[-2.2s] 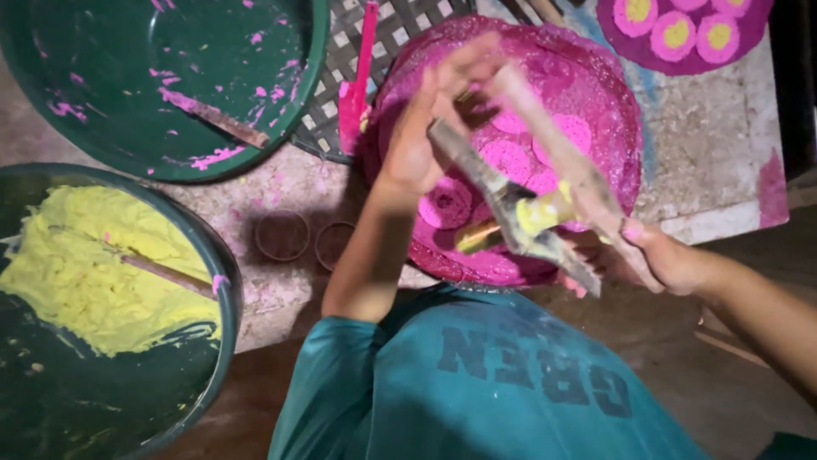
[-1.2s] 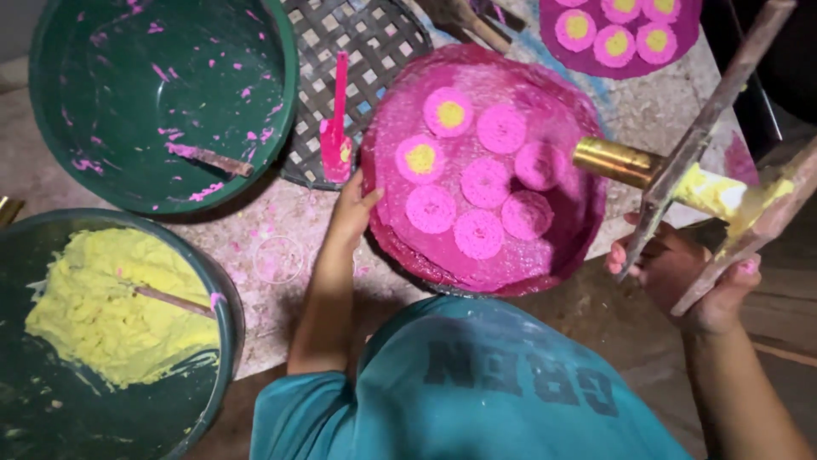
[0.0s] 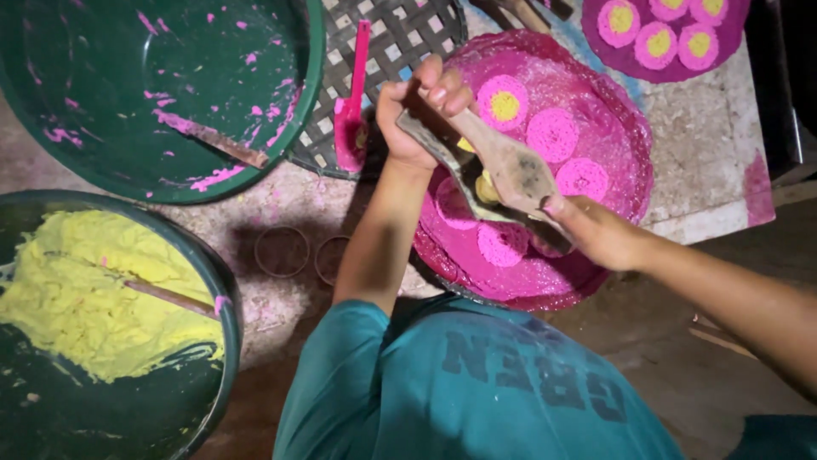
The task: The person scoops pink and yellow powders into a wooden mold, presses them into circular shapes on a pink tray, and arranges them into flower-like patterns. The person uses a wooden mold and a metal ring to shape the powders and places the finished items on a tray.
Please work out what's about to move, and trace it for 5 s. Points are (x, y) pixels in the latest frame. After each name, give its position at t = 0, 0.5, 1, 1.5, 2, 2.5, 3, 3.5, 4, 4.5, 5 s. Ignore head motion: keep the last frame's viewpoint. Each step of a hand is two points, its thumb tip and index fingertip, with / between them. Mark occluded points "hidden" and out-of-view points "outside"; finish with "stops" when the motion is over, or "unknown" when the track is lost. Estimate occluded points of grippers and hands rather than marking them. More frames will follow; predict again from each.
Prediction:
wooden press with brass tube: (504, 172) (525, 200) (551, 216) (598, 199) (570, 181) (604, 201) (606, 214) (658, 182) (628, 164) (592, 131) (533, 93)
left hand: (404, 91)/(423, 91) (423, 117)/(446, 116) (472, 124)/(486, 137) (504, 82)/(548, 85) (492, 76)/(504, 98) (532, 94)/(548, 100) (537, 114)/(546, 129) (600, 54)/(606, 72) (569, 50)/(577, 76) (531, 7)/(541, 35) outside
right hand: (556, 202)/(541, 235) (576, 230)/(548, 261) (597, 242)/(571, 253) (651, 215)/(601, 228) (608, 211)/(593, 223) (647, 239)/(603, 264) (639, 246)/(620, 257) (691, 214)/(656, 239) (653, 200)/(637, 217) (618, 166)/(605, 168) (573, 134)/(547, 129)

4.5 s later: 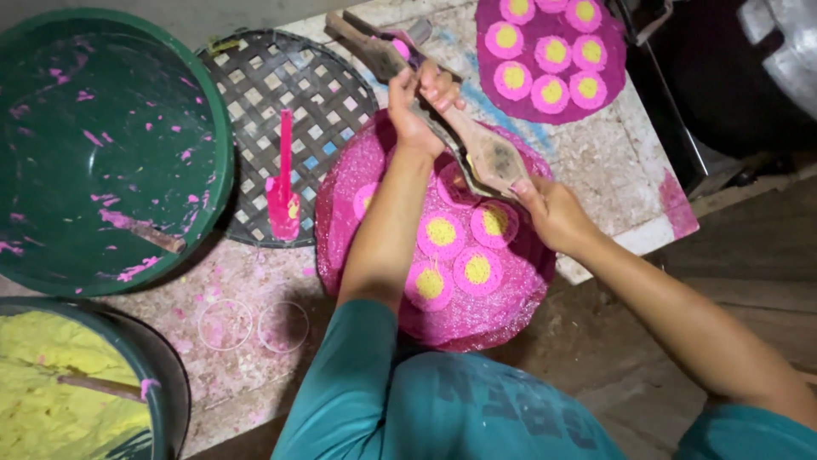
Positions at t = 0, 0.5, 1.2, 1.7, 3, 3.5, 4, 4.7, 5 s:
wooden press with brass tube: (485, 156) (424, 134) (274, 89) (260, 95) stops
pink sheet with eight dough rounds: (440, 233) (440, 233) (440, 233) (444, 240) (630, 172) (620, 158) (598, 135) stops
stack of round pink sheets: (435, 230) (435, 230) (435, 230) (435, 230) (435, 230) (435, 230) (442, 229) (411, 238) (409, 234)
left hand: (407, 68)/(423, 88) (319, 51)/(366, 48) (337, 271)/(330, 252) (347, 258)/(329, 250) (582, 110)/(573, 102) (474, 181)/(465, 164) (341, 280)/(327, 260) (325, 276)/(331, 254) (325, 279)/(329, 257)
right hand: (520, 181)/(519, 186) (471, 162)/(457, 162) (281, 129)/(304, 114) (513, 171)/(524, 159) (779, 158)/(772, 162) (699, 187)/(712, 174) (521, 204)/(550, 165) (515, 232)/(455, 211) (553, 223)/(516, 206)

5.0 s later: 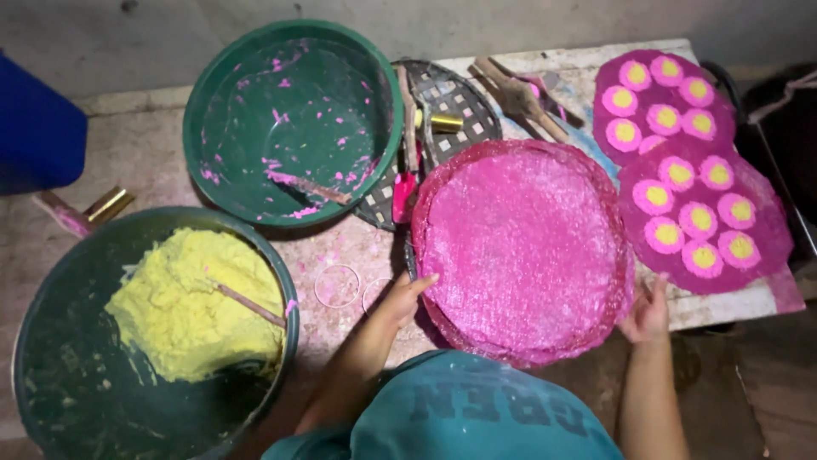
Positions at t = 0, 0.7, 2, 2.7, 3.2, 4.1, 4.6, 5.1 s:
wooden press with brass tube: (416, 118) (416, 118) (500, 126) (505, 134) (500, 106) (705, 274) (702, 271) (692, 286)
stack of round pink sheets: (521, 250) (525, 243) (525, 243) (525, 243) (525, 243) (539, 251) (544, 250) (452, 139)
green basin with pink dough traces: (292, 124) (293, 118) (231, 115) stops
left hand: (434, 276)/(438, 261) (346, 218)/(348, 217) (377, 174)/(356, 163) (382, 180)/(357, 170) (442, 230)/(418, 197) (461, 216)/(458, 182) (480, 217)/(455, 186) (388, 128)/(379, 121)
right hand: (656, 273)/(617, 254) (619, 207)/(630, 192) (507, 174)/(512, 145) (492, 193)/(514, 162) (484, 169)/(520, 127) (629, 298)/(691, 300) (633, 297)/(695, 300) (621, 308)/(682, 312)

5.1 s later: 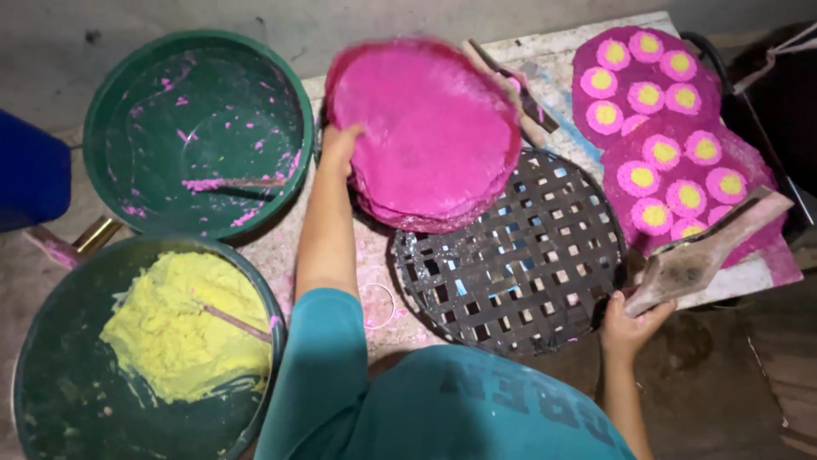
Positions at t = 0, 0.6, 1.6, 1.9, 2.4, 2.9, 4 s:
wooden press with brass tube: (692, 259) (510, 151) (390, 138) stops
stack of round pink sheets: (424, 132) (389, 215) (389, 215) (389, 215) (389, 215) (389, 215) (404, 147)
black woven bamboo tray: (508, 252) (512, 237) (709, 315) outside (533, 347) hidden hidden
left hand: (364, 125)/(355, 119) (414, 247)/(381, 241) (578, 319)/(581, 269) (446, 335)/(451, 312) (373, 365)/(371, 347) (351, 262)/(348, 249) (381, 205)/(351, 183)
right hand: (617, 288)/(680, 287) (513, 214)/(535, 169) outside outside (546, 344)/(556, 343) (642, 360)/(663, 357) (411, 174)/(426, 113)

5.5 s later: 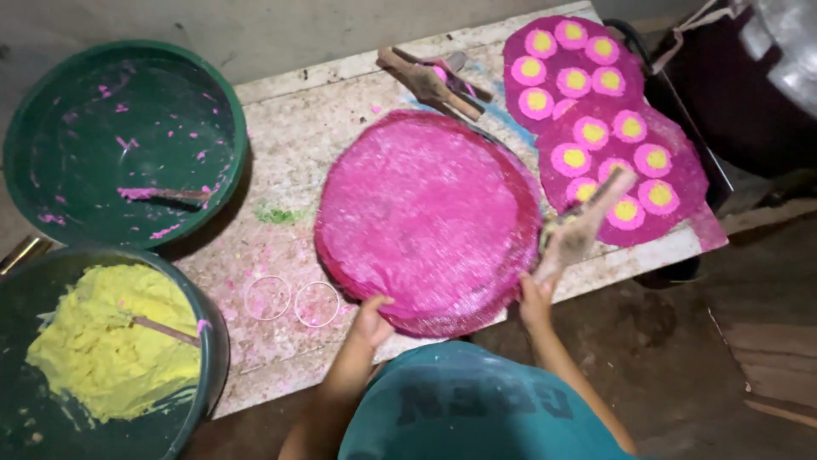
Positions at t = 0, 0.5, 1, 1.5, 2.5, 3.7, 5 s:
wooden press with brass tube: (572, 233) (560, 221) (414, 134) (274, 94) (244, 135) stops
wooden press with steel tube: (431, 82) (431, 82) (431, 82) (431, 82) (473, 95) (380, 214) (505, 181)
stack of round pink sheets: (428, 220) (423, 214) (414, 206) stops
thin shaping ring: (268, 298) (268, 298) (268, 298) (268, 298) (376, 252) (368, 250) (377, 247)
left hand: (391, 296)/(404, 282) (386, 293)/(398, 278) (365, 305)/(371, 295) (277, 305)/(275, 290) (365, 281)/(369, 273) (289, 192)/(307, 189) (388, 266)/(339, 221)
right hand: (521, 270)/(553, 258) (518, 265)/(552, 247) (454, 185)/(473, 146) (328, 126)/(332, 94) (492, 141)/(490, 123) (419, 210)/(445, 234) (555, 216)/(511, 241)

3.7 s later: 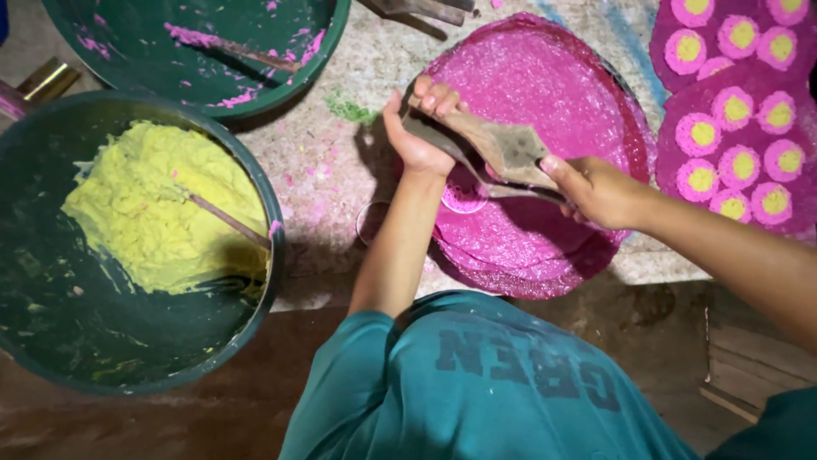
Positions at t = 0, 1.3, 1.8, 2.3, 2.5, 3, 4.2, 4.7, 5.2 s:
wooden press with steel tube: (500, 153) (687, 161) (693, 179) (680, 185) (681, 180) (724, 212) outside (139, 151) outside
wooden stick with pink dough: (232, 47) (232, 47) (232, 47) (232, 47) (232, 47) (232, 47) (232, 47) (232, 47) (185, 2)
thin shaping ring: (463, 189) (460, 182) (387, 148) (339, 174) stops
thin shaping ring: (377, 224) (377, 224) (377, 224) (377, 224) (381, 218) (370, 195) (448, 78) stops
left hand: (394, 94)/(418, 96) (476, 211)/(439, 146) (415, 184)/(348, 135) (392, 248)/(382, 232) (386, 245)/(383, 242) (382, 228)/(377, 222) (441, 411)/(452, 378) (197, 227)/(222, 217) outside
right hand: (550, 161)/(557, 194) (717, 217)/(633, 223) (711, 233)/(644, 238) (702, 238)/(633, 232) (701, 242)/(634, 235) (719, 266)/(655, 249) outside/(577, 426) (212, 5)/outside (230, 17)/outside

